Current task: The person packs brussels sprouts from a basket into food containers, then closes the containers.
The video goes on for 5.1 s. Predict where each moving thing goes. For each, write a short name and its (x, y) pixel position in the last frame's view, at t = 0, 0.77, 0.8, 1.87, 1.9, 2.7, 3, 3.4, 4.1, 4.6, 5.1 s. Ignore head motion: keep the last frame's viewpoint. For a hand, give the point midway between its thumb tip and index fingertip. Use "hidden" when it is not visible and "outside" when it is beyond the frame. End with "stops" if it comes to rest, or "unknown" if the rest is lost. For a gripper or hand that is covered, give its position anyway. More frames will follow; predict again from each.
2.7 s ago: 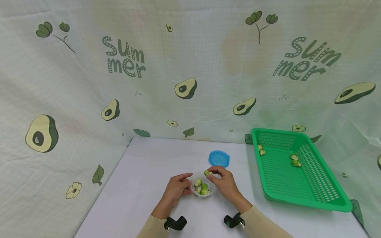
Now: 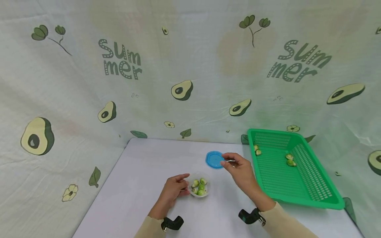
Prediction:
right hand: (224, 161) (264, 140) (265, 139) (262, 148) (263, 149) (263, 157) (264, 158) (266, 154) (267, 149) (265, 149) (261, 150)

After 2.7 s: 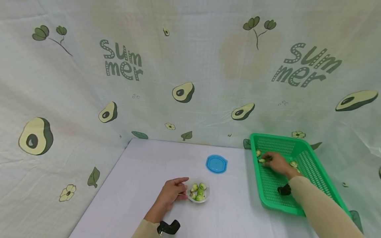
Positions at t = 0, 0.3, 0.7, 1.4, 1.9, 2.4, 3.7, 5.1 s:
brussels sprout: (262, 161) (262, 162) (266, 158) (266, 155) (264, 155) (259, 155) (231, 163) (199, 181)
right hand: (266, 163) (267, 164) (269, 160) (270, 155) (268, 155) (263, 156) (235, 165) (202, 183)

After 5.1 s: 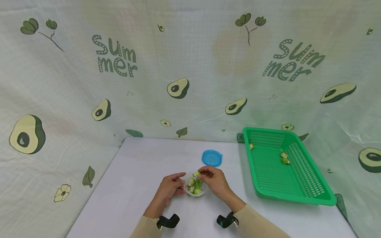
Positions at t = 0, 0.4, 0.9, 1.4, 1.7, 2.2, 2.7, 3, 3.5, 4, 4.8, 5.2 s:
brussels sprout: (196, 175) (193, 176) (193, 178) (192, 178) (192, 178) (191, 180) stops
right hand: (199, 176) (195, 178) (194, 179) (194, 180) (194, 180) (193, 182) (193, 181) (195, 180) (196, 176) (200, 172) (223, 156) (245, 144)

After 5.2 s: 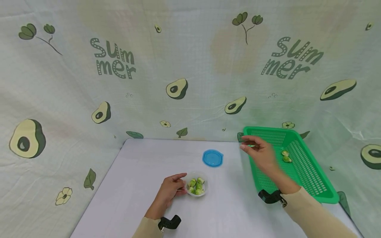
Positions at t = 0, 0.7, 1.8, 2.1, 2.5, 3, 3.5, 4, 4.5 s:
brussels sprout: (287, 159) (287, 159) (287, 159) (287, 159) (287, 159) (287, 159) (276, 156) (276, 153) (274, 147)
right hand: (245, 143) (277, 135) (283, 151) (283, 152) (283, 151) (278, 159) (277, 163) (273, 158) (273, 152)

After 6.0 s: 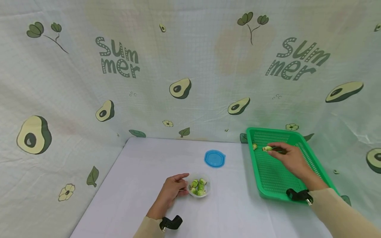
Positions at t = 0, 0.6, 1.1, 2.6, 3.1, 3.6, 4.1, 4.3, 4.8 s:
brussels sprout: (267, 149) (259, 148) (247, 151) (214, 171) (206, 178) (205, 181) (205, 184) stops
right hand: (272, 150) (263, 150) (252, 152) (217, 174) (209, 180) stops

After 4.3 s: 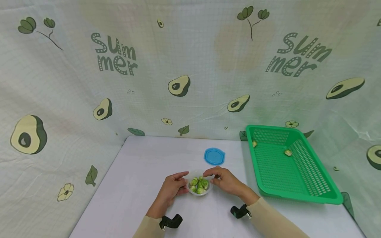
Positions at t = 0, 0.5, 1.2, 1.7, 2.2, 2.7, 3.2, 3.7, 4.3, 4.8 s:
right hand: (209, 181) (208, 180) (212, 171) (224, 161) (243, 149) (263, 137) (267, 134) (267, 136) (266, 138) (265, 139)

